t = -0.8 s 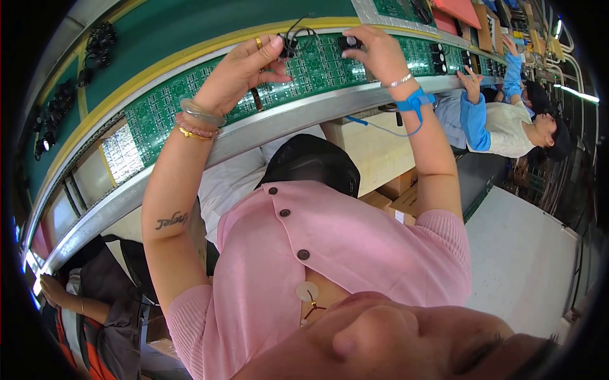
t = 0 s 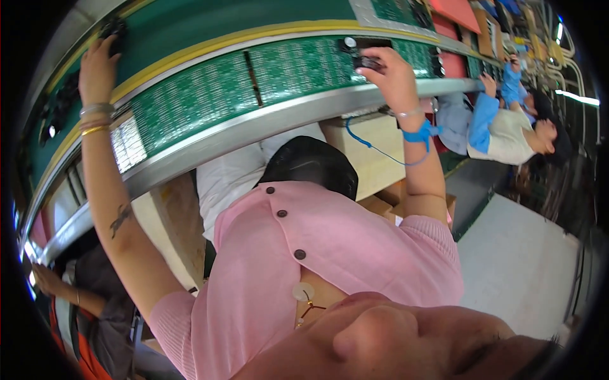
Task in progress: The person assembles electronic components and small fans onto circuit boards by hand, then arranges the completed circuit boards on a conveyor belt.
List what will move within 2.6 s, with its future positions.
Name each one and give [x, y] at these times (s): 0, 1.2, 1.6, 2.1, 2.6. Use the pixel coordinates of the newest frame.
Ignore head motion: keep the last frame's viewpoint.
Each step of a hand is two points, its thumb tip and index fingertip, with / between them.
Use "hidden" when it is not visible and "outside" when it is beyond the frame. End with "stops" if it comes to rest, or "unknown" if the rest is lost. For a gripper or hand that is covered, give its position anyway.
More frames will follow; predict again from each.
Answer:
small black fan with wires: [367, 64] [361, 61] [355, 58] [358, 61] hidden
small black fan with wires: [113, 36] [185, 11] [242, 19] [331, 106] [389, 53]
small black fan with wires: hidden hidden [252, 21] [324, 109] [340, 94]
left hand: [115, 54]/[114, 35] [131, 22]/[140, 8] [244, 19]/[253, 6] [331, 94]/[321, 94] [325, 60]/[357, 56]
right hand: [361, 70]/[366, 54] [354, 69]/[359, 57] [350, 68]/[356, 56] [318, 123]/[321, 87] [330, 102]/[339, 84]

